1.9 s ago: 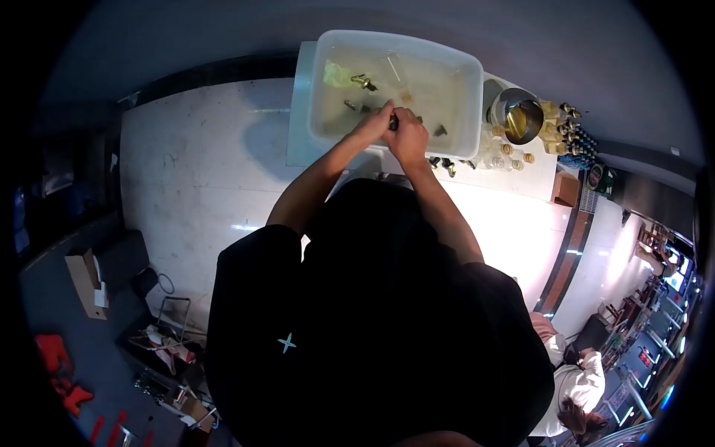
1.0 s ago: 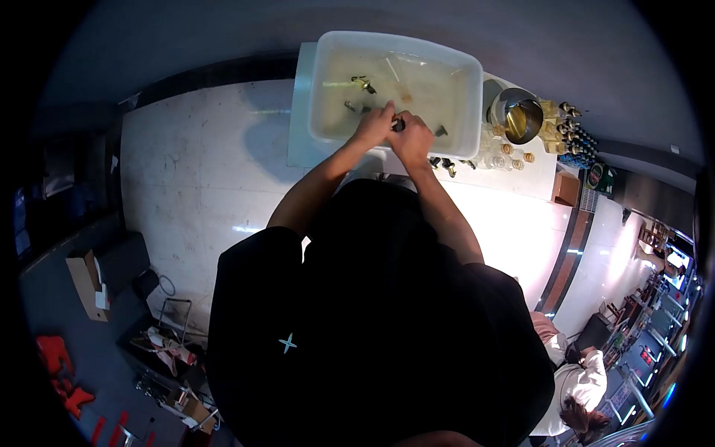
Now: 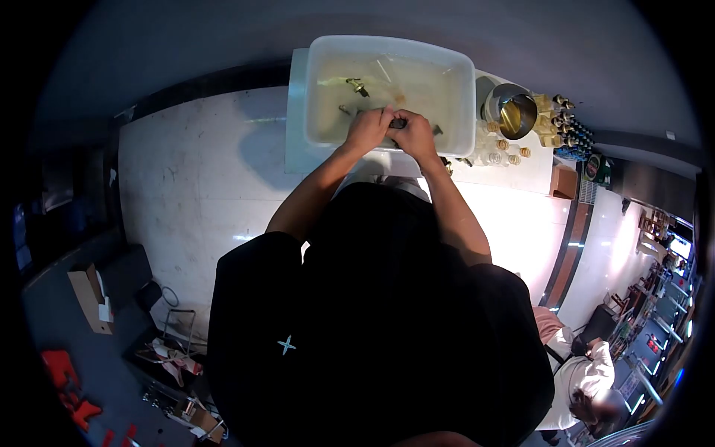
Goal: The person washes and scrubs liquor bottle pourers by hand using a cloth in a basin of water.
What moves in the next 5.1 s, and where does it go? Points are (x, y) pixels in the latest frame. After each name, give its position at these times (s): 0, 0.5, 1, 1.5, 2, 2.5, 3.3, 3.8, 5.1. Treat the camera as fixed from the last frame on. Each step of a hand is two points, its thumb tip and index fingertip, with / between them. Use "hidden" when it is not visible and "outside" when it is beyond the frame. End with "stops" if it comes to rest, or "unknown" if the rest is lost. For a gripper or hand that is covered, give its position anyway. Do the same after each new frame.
gold pourer spout: hidden hidden (376, 113) (374, 103) hidden hidden (394, 117) (405, 116) (395, 117)
left hand: (390, 108)/(389, 119) (386, 102)/(387, 113) (366, 92)/(381, 118) (370, 96)/(375, 115) (376, 134)/(369, 130) (391, 101)/(385, 114) (388, 103)/(380, 116) (372, 120)/(368, 117) (362, 123)/(361, 111)
right hand: (386, 130)/(395, 120) (386, 131)/(388, 123) (390, 127)/(392, 118) (398, 116)/(402, 108) (398, 117)/(403, 110) (405, 109)/(412, 106) (401, 112)/(402, 112) (401, 119)/(406, 112) (391, 120)/(398, 116)

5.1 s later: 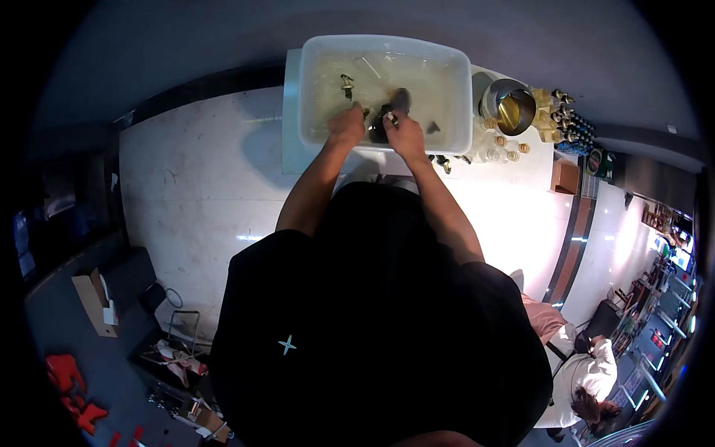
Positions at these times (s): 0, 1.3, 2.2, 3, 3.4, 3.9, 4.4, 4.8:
gold pourer spout: (390, 116) hidden (401, 106) (390, 105) (382, 110) (380, 114) (386, 106) (383, 107)
black pourer stopper: (364, 112) hidden (377, 108) (375, 104) (375, 109) (375, 114) (380, 108) (382, 114)
small dark pourer cap: (432, 127) (413, 136) (388, 107) hidden hidden hidden hidden hidden
left hand: (357, 123)/(356, 110) (402, 126)/(404, 121) (376, 118)/(374, 101) (368, 108)/(370, 99) (373, 114)/(375, 103) stops
right hand: (386, 119)/(393, 115) (410, 139)/(411, 137) (396, 102)/(386, 108) (398, 105)/(395, 103) (389, 113)/(386, 107) (387, 115)/(385, 110) (384, 116)/(384, 104) (390, 118)/(389, 106)

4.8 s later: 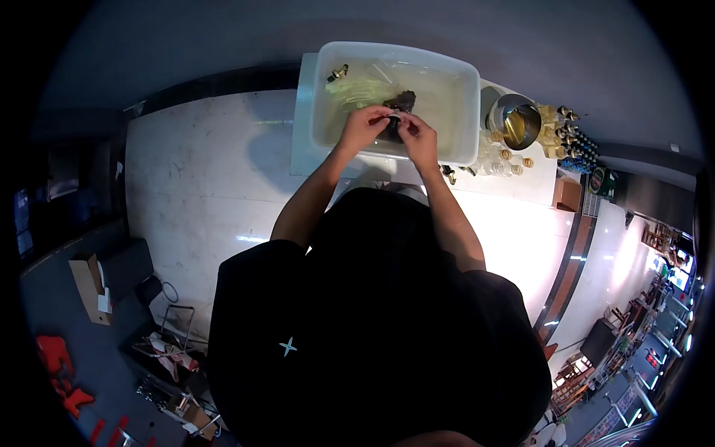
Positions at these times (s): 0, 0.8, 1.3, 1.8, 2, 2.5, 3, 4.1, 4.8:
right hand: (401, 126)/(401, 114) (391, 132)/(398, 118) (389, 136)/(398, 118) (391, 138)/(399, 122) (392, 137)/(399, 124) (393, 139)/(396, 117) (394, 138)/(397, 121) (393, 142)/(400, 126) (401, 132)/(401, 121)

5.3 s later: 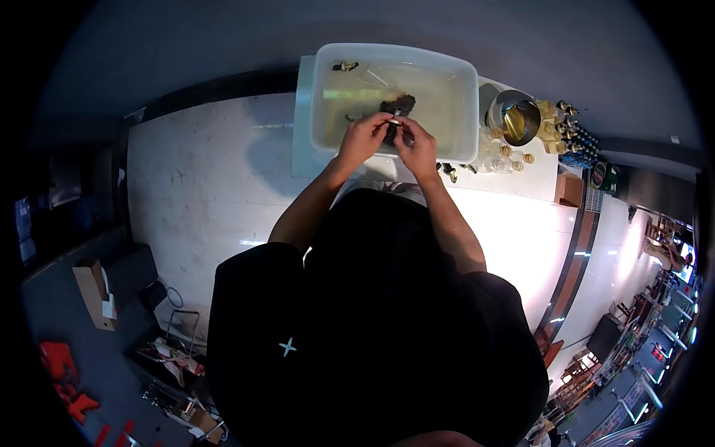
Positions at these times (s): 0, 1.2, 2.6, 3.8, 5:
right hand: (400, 133)/(400, 118) (402, 128)/(404, 119) (395, 132)/(395, 121) (392, 133)/(395, 123) (405, 121)/(411, 106)

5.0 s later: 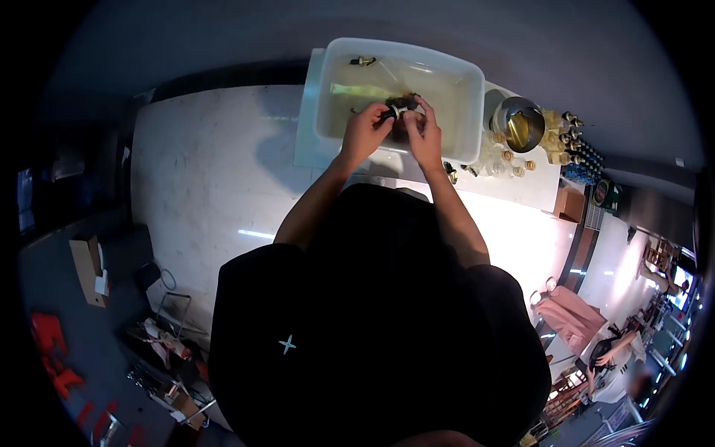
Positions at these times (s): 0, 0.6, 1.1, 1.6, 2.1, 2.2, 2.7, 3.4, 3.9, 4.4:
gold pourer spout: (398, 112) (426, 176) (417, 162) (413, 162) (408, 163) (406, 163) hidden hidden hidden hidden
black pourer stopper: (388, 115) (416, 177) (411, 164) (407, 164) (401, 165) (401, 166) hidden hidden hidden hidden
black and gold pourer: hidden (438, 171) (438, 171) (438, 171) (433, 175) (433, 174) (426, 167) (436, 168) (430, 168) (413, 168)
left hand: (392, 121)/(387, 111) (419, 184)/(416, 178) (412, 163)/(410, 165) (403, 162)/(404, 164) (398, 166)/(397, 167) (397, 166)/(397, 166) (390, 165)/(393, 166) (383, 163)/(384, 163) (387, 165)/(386, 168) (390, 166)/(390, 163)
right hand: (409, 116)/(415, 102) (462, 155)/(456, 154) (473, 169)/(468, 169) (450, 178)/(447, 177) (428, 187)/(432, 168) (428, 187)/(432, 168) (414, 189)/(424, 164) (427, 169)/(442, 165) (436, 171)/(431, 171) (407, 170)/(410, 165)

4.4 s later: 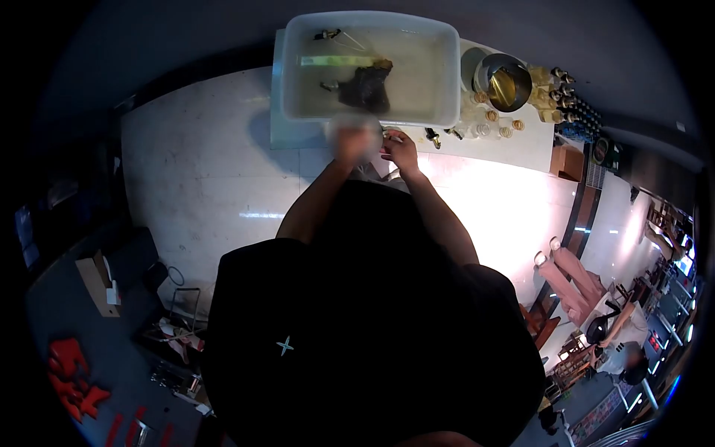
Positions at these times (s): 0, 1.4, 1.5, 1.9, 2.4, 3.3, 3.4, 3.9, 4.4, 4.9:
dark cleaning cloth: (365, 88) (365, 88) (365, 88) (365, 88) (365, 88) (367, 78) (368, 78) (374, 75) (371, 66) (368, 66)
black and gold pourer: (390, 137) (360, 127) stops
left hand: (367, 137)/(367, 134) (340, 134)/(337, 127) (339, 135)/(334, 126) (340, 130)/(339, 127) (323, 79)/(321, 71) (328, 57)/(329, 35) (330, 63)/(329, 43) (336, 71)/(335, 65) (349, 76)/(351, 75) (341, 76)/(348, 75)
right hand: (383, 140)/(387, 133) (360, 132)/(372, 125) (363, 133)/(374, 126) (376, 140)/(374, 137) (361, 113)/(359, 105) (344, 100)/(344, 94) (345, 101)/(345, 95) (346, 97)/(348, 92) (341, 81)/(357, 71) (343, 84)/(353, 72)

